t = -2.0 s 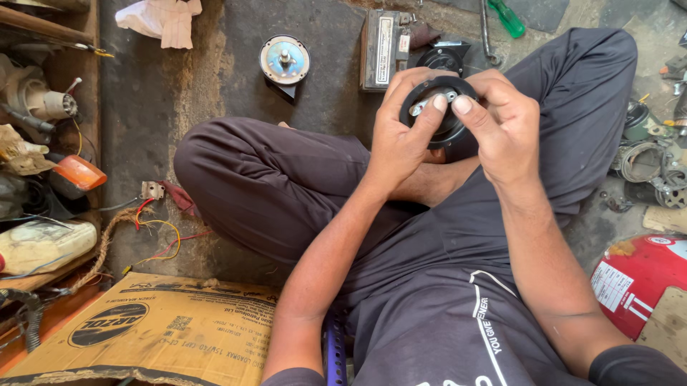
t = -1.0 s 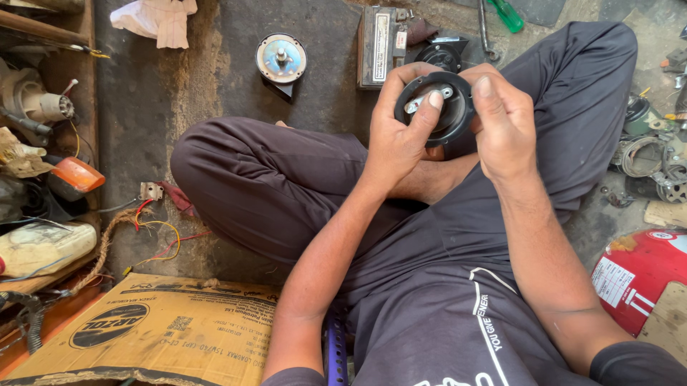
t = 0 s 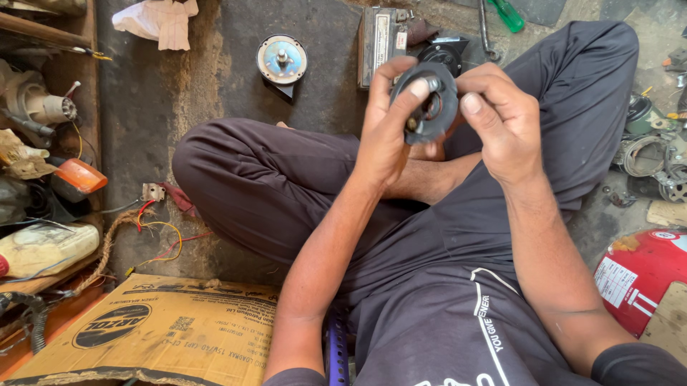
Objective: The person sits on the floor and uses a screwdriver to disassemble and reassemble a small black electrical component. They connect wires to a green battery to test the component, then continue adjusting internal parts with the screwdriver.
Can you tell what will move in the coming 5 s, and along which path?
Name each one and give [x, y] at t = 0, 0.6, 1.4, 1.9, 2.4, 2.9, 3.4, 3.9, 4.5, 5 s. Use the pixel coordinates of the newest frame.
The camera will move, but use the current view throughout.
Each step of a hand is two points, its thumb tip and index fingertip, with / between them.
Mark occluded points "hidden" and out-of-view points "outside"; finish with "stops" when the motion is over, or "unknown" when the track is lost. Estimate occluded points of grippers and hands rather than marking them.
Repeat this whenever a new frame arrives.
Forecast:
round black horn housing: [426, 103] [424, 93] [409, 87] [371, 67] [371, 72] [374, 69] [384, 78] [388, 75] [391, 74] [394, 78]
green and yellow screwdriver: [500, 5] [500, 5] [500, 5] outside [414, 135] [424, 130] [425, 132] [433, 129] [443, 128] [445, 136]
left hand: [417, 89]/[411, 64] [419, 84]/[426, 83] [425, 99]/[414, 68] [396, 76]/[375, 38] [395, 77]/[375, 48] [398, 76]/[379, 46] [404, 80]/[385, 67] [409, 77]/[388, 72] [411, 75]/[388, 67] [417, 79]/[391, 73]
right hand: [465, 100]/[449, 95] [450, 96]/[452, 95] [497, 12]/outside [521, 5]/outside [473, 168]/[474, 129] [474, 164]/[474, 124] [474, 163]/[470, 126] [473, 155]/[467, 125] [479, 146]/[485, 140] [486, 135]/[475, 151]

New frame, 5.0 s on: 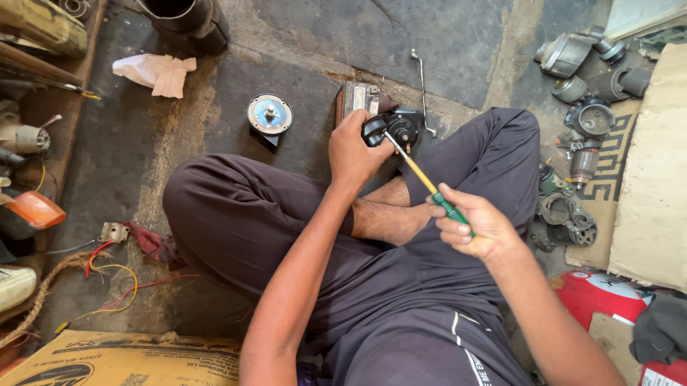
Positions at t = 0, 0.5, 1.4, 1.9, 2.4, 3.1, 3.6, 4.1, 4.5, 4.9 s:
right hand: [446, 186]/[437, 199] [434, 200]/[425, 220] [431, 203]/[431, 206] [442, 196]/[437, 208] [434, 197]/[423, 215] [436, 197]/[432, 209] [437, 199]/[428, 206] [432, 210]/[435, 202] [434, 206]/[429, 203] [444, 198]/[429, 206]

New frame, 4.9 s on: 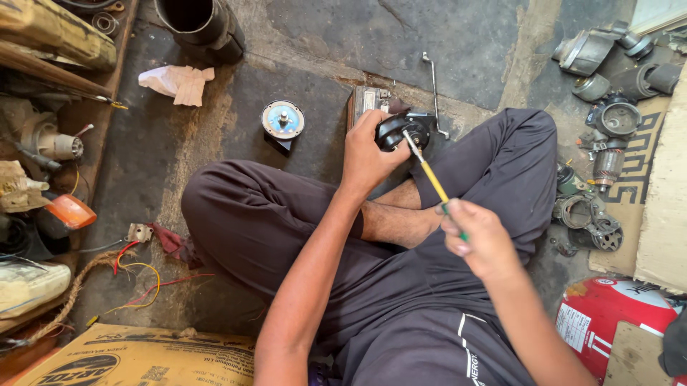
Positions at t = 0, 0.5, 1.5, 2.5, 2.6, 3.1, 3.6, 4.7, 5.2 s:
round black horn housing: [393, 132] [389, 123] [388, 125] [390, 129] [392, 131] [385, 126] [345, 109] [338, 149] [359, 163]
green and yellow screwdriver: [437, 187] [442, 178] [445, 182] [440, 183] [437, 186] [435, 184] [488, 129] [453, 72] [459, 72]
left hand: [408, 138]/[392, 124] [403, 131]/[387, 116] [405, 133]/[384, 120] [406, 136]/[387, 120] [407, 138]/[392, 119] [401, 134]/[382, 120] [336, 109]/[327, 93] [304, 136]/[337, 103] [328, 150]/[366, 113]
right hand: [455, 200]/[440, 208] [453, 209]/[462, 198] [467, 196]/[451, 205] [445, 211]/[448, 210] [444, 211]/[443, 210] [450, 203]/[448, 203] [502, 154]/[494, 152] [458, 108]/[464, 100] [445, 112]/[449, 98]

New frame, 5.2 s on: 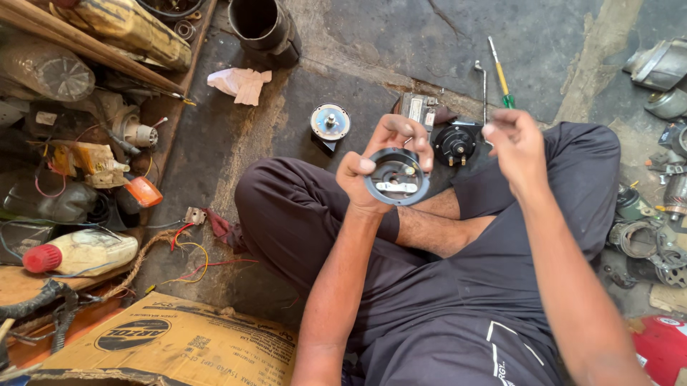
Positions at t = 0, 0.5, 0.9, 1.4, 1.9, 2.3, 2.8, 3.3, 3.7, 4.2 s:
round black horn housing: [396, 177] [417, 173] [427, 172] [442, 169] [451, 171] [461, 173] [475, 177] [488, 179] [466, 151] [460, 129]
left hand: [368, 164]/[405, 131] [396, 177]/[420, 123] [413, 172]/[434, 124] [431, 172]/[456, 132] [459, 167]/[468, 142] [455, 167]/[452, 146] [466, 171]/[463, 158] [476, 157]/[468, 163] [449, 119]/[452, 114] [428, 109]/[442, 101]
right hand: [488, 128]/[494, 115] [439, 187]/[444, 147] [433, 182]/[442, 143] [437, 171]/[436, 149] [446, 177]/[441, 145] [445, 184]/[441, 151] [483, 181]/[490, 152] [490, 187]/[497, 148] [475, 174]/[480, 119] [441, 163]/[484, 88]

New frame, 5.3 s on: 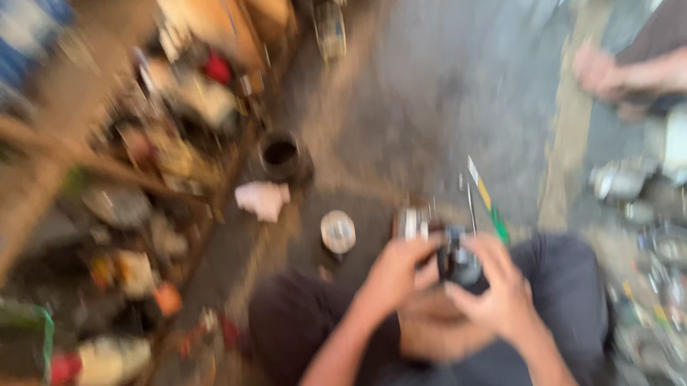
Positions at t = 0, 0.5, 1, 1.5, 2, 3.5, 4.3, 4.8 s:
round black horn housing: [457, 261] [452, 277] [458, 252] [444, 248] [434, 238] [424, 242] stops
maroon wrapped wire connector: [456, 238] [456, 238] [456, 238] [456, 238] [456, 216] [435, 222] [447, 229] [441, 226]
left hand: [438, 262]/[443, 242] [435, 274]/[441, 257] [457, 282]/[455, 233] [447, 261]/[431, 235] [447, 258]/[431, 219] [437, 256]/[420, 226] [441, 254]/[423, 227] [442, 255]/[422, 225]
right hand: [455, 288]/[469, 242] [451, 296]/[453, 253] [457, 273]/[473, 227] [480, 253]/[462, 249] [452, 224]/[455, 209] [435, 226]/[436, 220] [452, 231]/[451, 230] [438, 228]/[438, 225]

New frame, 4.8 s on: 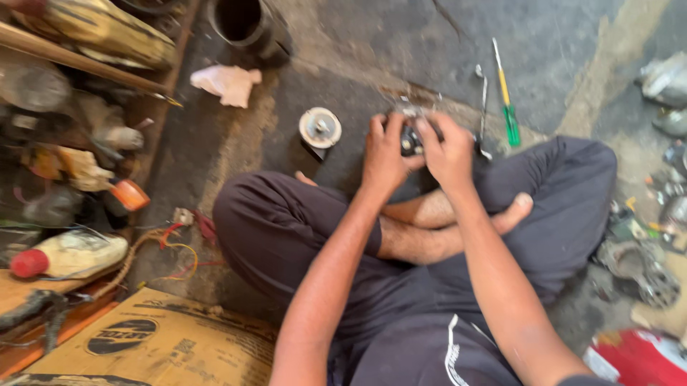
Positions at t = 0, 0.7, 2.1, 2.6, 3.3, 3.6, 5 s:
maroon wrapped wire connector: [428, 124] [417, 116] [424, 121] [426, 129] [422, 122] [426, 127] [418, 122]

